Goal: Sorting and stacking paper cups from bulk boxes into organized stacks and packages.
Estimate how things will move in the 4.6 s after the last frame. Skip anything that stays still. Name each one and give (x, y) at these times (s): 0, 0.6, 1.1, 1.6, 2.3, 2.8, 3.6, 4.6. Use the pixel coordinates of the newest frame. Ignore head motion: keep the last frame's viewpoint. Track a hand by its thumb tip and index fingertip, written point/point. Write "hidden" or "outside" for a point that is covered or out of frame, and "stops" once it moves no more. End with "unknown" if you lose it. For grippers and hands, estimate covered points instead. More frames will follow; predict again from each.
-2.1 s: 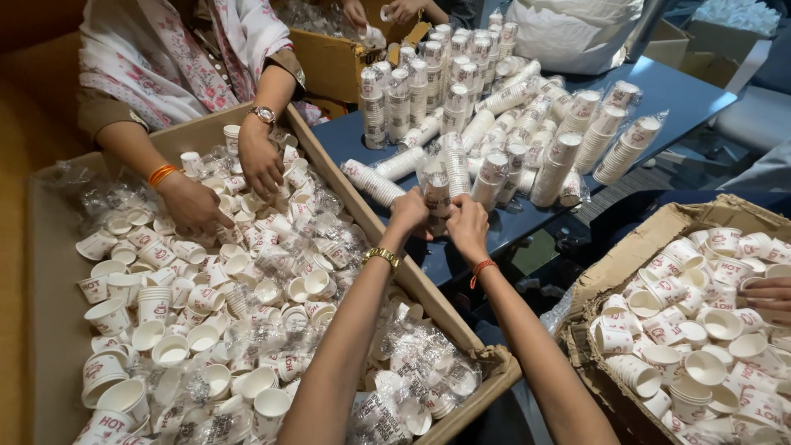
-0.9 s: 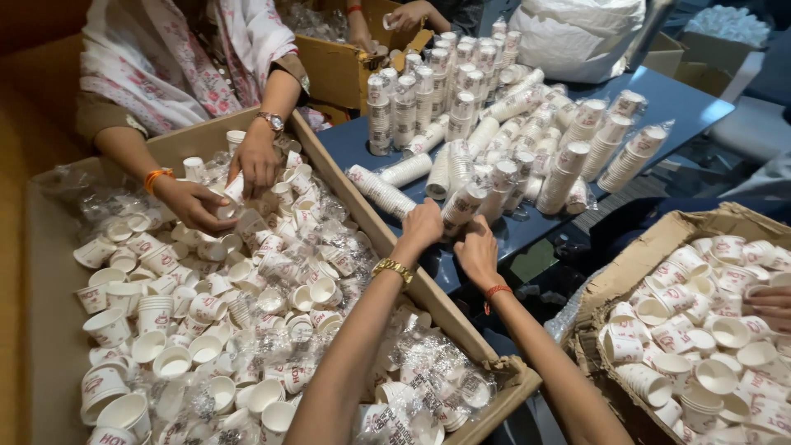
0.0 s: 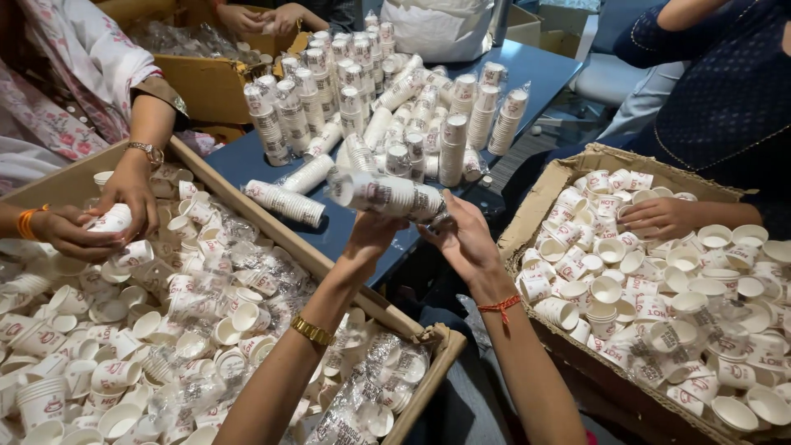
plastic-wrapped stack of paper cups: (389, 197) (401, 271) (387, 299) (444, 351) (395, 373) (335, 304) (329, 338) (307, 347)
left hand: (403, 217)/(402, 203) (421, 205)/(425, 210) (373, 227)/(368, 221) (374, 291)/(386, 292) (364, 350)/(366, 334) (334, 332)/(335, 312) (354, 348)/(325, 313) (333, 357)/(300, 300)
right hand: (448, 191)/(425, 193) (444, 186)/(429, 201) (423, 243)/(408, 221) (402, 245)/(389, 242) (354, 279)/(345, 270) (349, 296)/(337, 275) (344, 366)/(362, 300) (323, 370)/(324, 341)

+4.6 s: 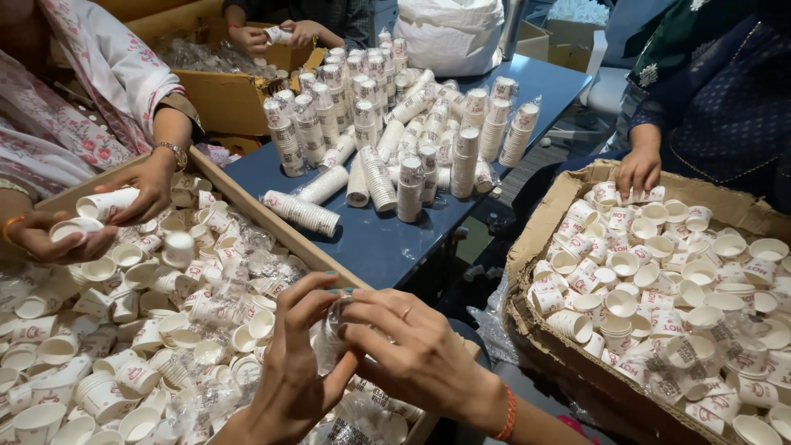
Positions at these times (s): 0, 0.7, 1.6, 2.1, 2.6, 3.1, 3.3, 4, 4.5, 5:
plastic-wrapped stack of paper cups: (334, 334) (302, 344) (432, 225) (417, 207) stops
short stack of paper cups: hidden hidden hidden hidden hidden hidden hidden (262, 325) (257, 330) (252, 309)
left hand: (356, 346)/(328, 289) (256, 304)/(260, 290) (251, 377)/(235, 352) (268, 354)/(256, 345) (257, 367)/(237, 351) (246, 345)/(216, 326) (227, 326)/(213, 324) (243, 338)/(222, 329) (239, 354)/(232, 322) (246, 329)/(240, 287)
right hand: (347, 357)/(350, 328) (330, 398)/(339, 293) (426, 232)/(445, 202) (414, 208)/(431, 177) (450, 194)/(449, 168) (334, 251)/(303, 223) (315, 301)/(295, 285) (282, 353)/(302, 341) (306, 376)/(288, 347) (248, 327)/(245, 291)

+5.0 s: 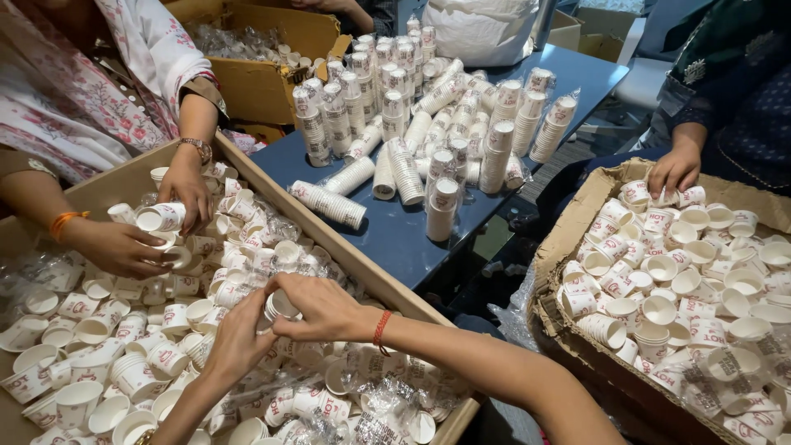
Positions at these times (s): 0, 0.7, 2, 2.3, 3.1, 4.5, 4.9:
short stack of paper cups: (279, 307) (291, 274) (266, 294) (266, 297) (244, 296) (251, 319) (249, 315)
left hand: (273, 326)/(267, 284) (262, 302)/(243, 281) (278, 299)/(258, 258) (278, 301)/(263, 258) (246, 281)/(242, 286) (233, 285)/(251, 285) (230, 276)/(268, 283)
right hand: (276, 326)/(274, 289) (285, 286)/(291, 257) (271, 285)/(276, 294) (279, 280)/(277, 292) (258, 333)/(271, 324) (247, 348)/(251, 305) (283, 299)/(266, 273)

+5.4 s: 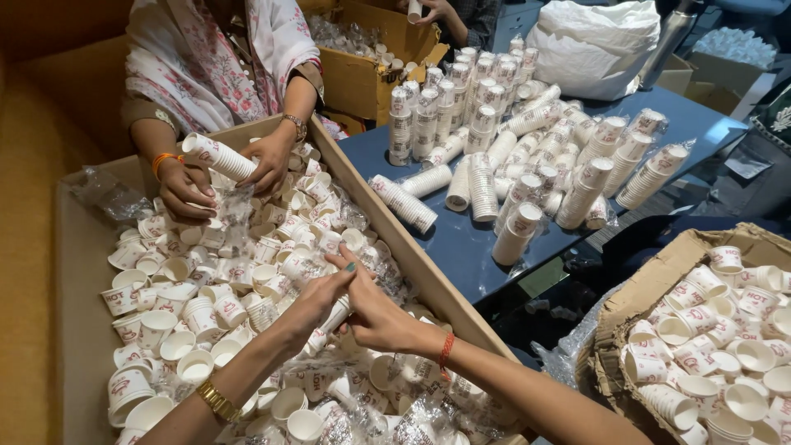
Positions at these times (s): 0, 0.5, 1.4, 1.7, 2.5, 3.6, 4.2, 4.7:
short stack of paper cups: (336, 311) (341, 320) (355, 303) (329, 310) (325, 309) (333, 298) (341, 277) (349, 296)
left hand: (349, 267)/(360, 283) (364, 298)/(359, 296) (286, 345)/(285, 325) (283, 373)/(286, 362) (268, 364)/(266, 364) (314, 281)/(311, 256) (320, 275)/(299, 252) (338, 310)/(340, 245)
right hand: (354, 322)/(336, 258) (341, 341)/(324, 267) (373, 333)/(349, 290) (364, 335)/(329, 303) (364, 325)/(337, 315) (365, 314)/(330, 301) (348, 292)/(343, 260) (335, 300)/(345, 268)

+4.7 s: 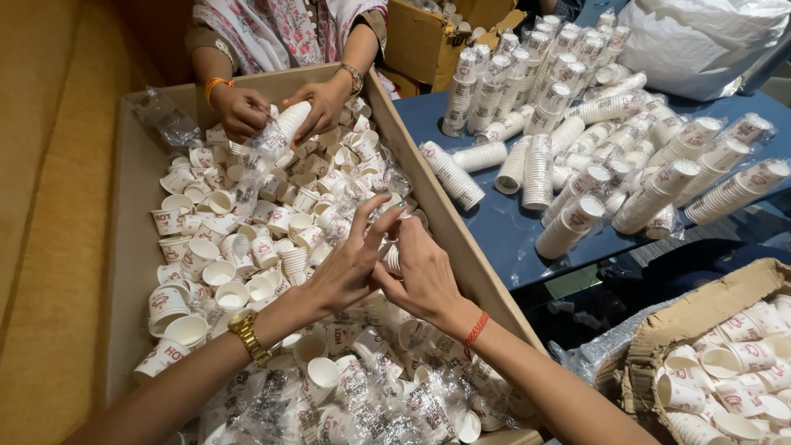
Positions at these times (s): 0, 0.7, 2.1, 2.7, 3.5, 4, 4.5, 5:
short stack of paper cups: (393, 257) (384, 286) (390, 249) (402, 246) (402, 233) (413, 224) (405, 243) (387, 249)
left hand: (379, 269)/(395, 203) (397, 309)/(385, 233) (377, 262)/(376, 201) (328, 300)/(336, 269) (384, 243)/(386, 207) (376, 225)/(386, 233) (392, 239)/(386, 230) (353, 217)/(357, 231)
right hand: (379, 258)/(395, 229) (397, 309)/(401, 256) (388, 257)/(398, 224) (392, 266)/(398, 233) (397, 247)/(412, 218) (402, 235)/(428, 205) (410, 261)/(408, 219) (382, 276)/(400, 225)

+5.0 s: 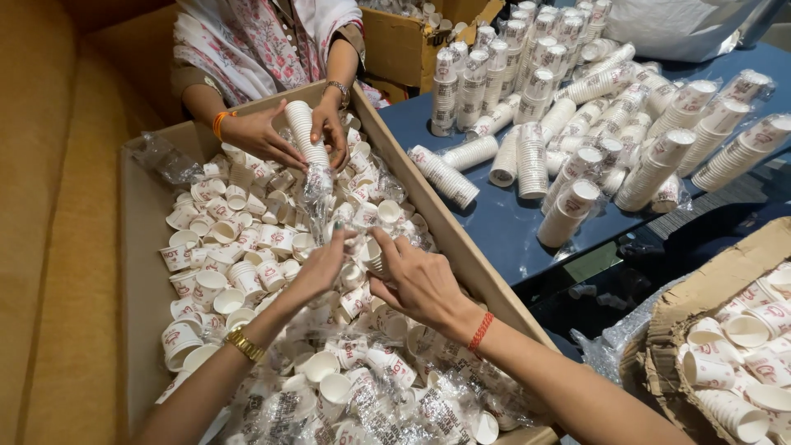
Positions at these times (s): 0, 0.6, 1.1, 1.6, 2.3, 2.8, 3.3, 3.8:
short stack of paper cups: (374, 257) (379, 263) (381, 266) (382, 269) (377, 271) (370, 287) (382, 247) (381, 244)
left hand: (341, 231)/(350, 243) (317, 289)/(322, 278) (335, 312)/(339, 296) (343, 302)/(341, 300) (348, 236)/(350, 253) (362, 244)/(360, 257) (365, 235)/(367, 223) (360, 224)/(354, 211)
right hand: (373, 284)/(383, 232) (374, 289)/(391, 268) (377, 290)/(390, 268) (379, 295)/(395, 270) (378, 315)/(380, 271) (364, 312)/(380, 272) (377, 269)/(396, 238) (376, 268)/(394, 227)

